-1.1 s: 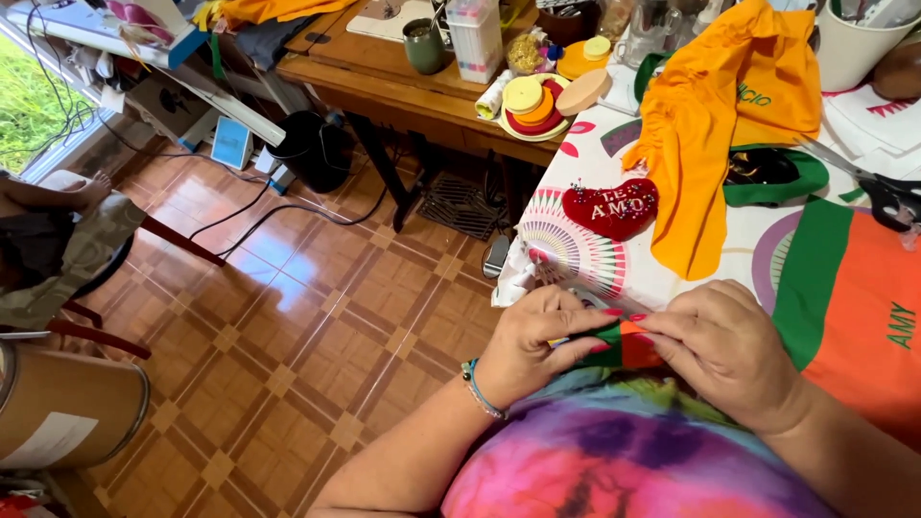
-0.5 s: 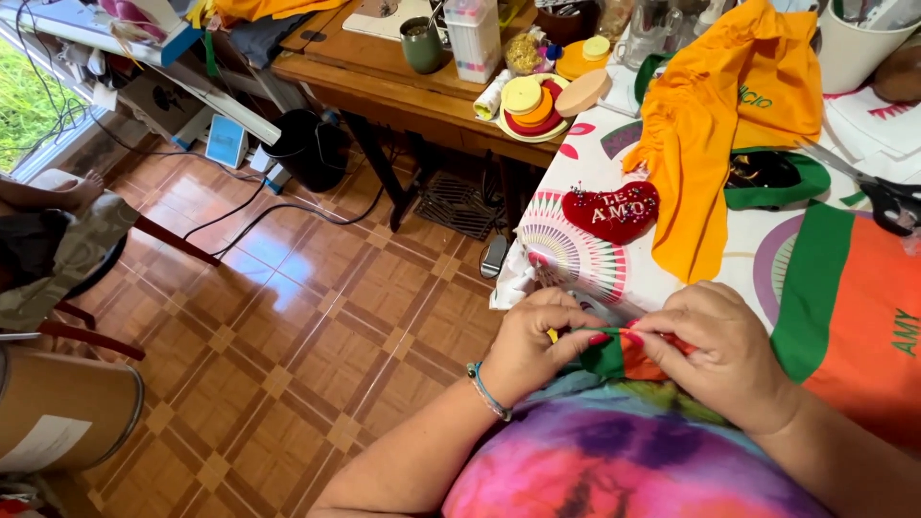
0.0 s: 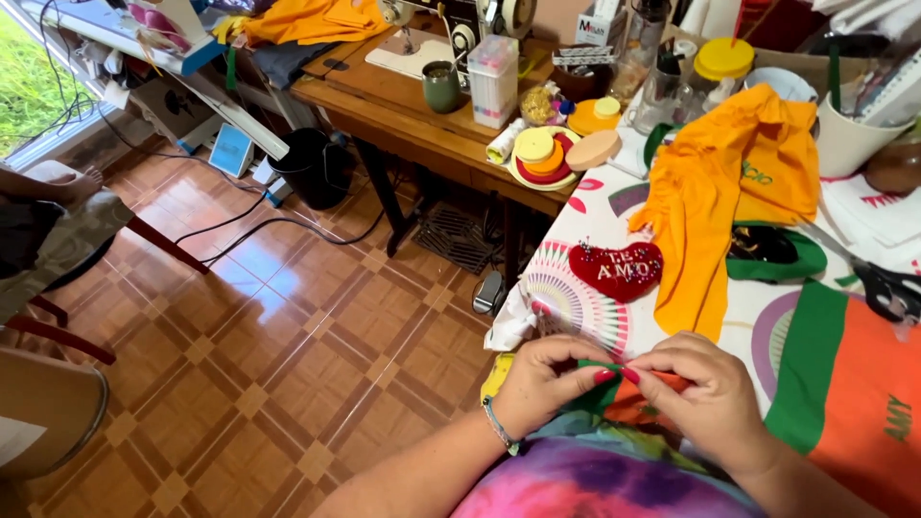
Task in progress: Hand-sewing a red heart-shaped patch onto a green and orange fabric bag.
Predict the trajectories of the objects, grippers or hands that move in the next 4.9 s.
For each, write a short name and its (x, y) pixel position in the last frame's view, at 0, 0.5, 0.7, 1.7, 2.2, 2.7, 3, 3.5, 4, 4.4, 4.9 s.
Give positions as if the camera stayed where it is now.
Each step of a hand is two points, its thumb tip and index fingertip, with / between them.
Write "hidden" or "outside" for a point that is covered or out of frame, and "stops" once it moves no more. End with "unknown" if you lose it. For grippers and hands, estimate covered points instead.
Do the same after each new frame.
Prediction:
orange and green BENICIO fabric bag: (636, 400) (629, 378) (636, 384) (619, 386) (633, 397) (637, 397) (641, 402) (654, 410) (663, 420) (679, 422) (685, 430)
small sewing pin: hidden hidden hidden (621, 341) (642, 359) (647, 358) hidden hidden hidden hidden hidden
left hand: (606, 372)/(611, 366) (587, 340)/(581, 340) (593, 348)/(591, 347) (607, 337)/(609, 340) (619, 344)/(607, 366) (620, 342)/(604, 367) (626, 347)/(605, 373) (623, 368)/(637, 368) (631, 386)/(650, 386) (625, 368)/(643, 373) (651, 390)/(654, 374)
right hand: (634, 372)/(631, 367) (632, 306)/(627, 313) (606, 260)/(595, 253) (641, 353)/(639, 340) (661, 377)/(661, 368) (661, 380)/(662, 369) (647, 371)/(649, 364) (667, 386)/(666, 384) (670, 393)/(670, 392) (675, 383)/(653, 369) (672, 386)/(657, 376)

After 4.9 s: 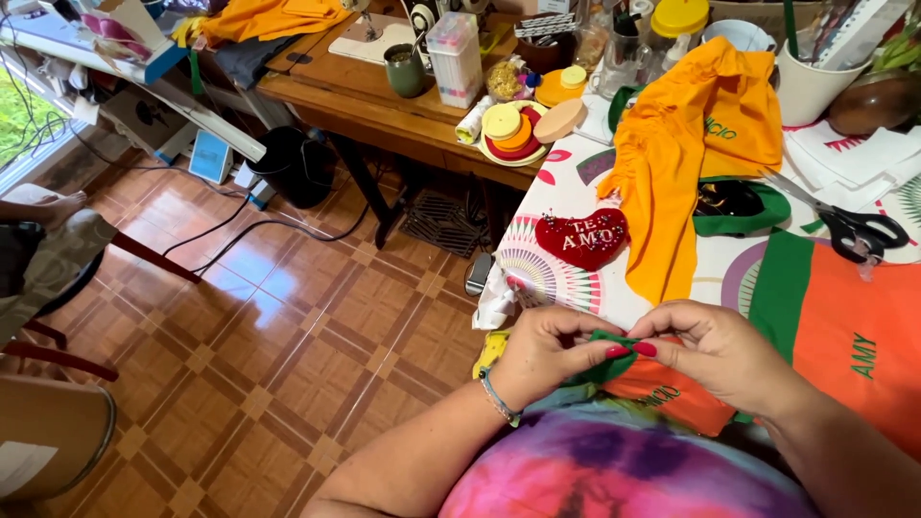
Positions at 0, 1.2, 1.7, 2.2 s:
orange and green BENICIO fabric bag: (658, 386) (684, 384) (653, 378) (724, 283)
left hand: (620, 350)/(623, 335) (637, 360)/(639, 360) (633, 394)/(620, 350) (625, 218)/(623, 208)

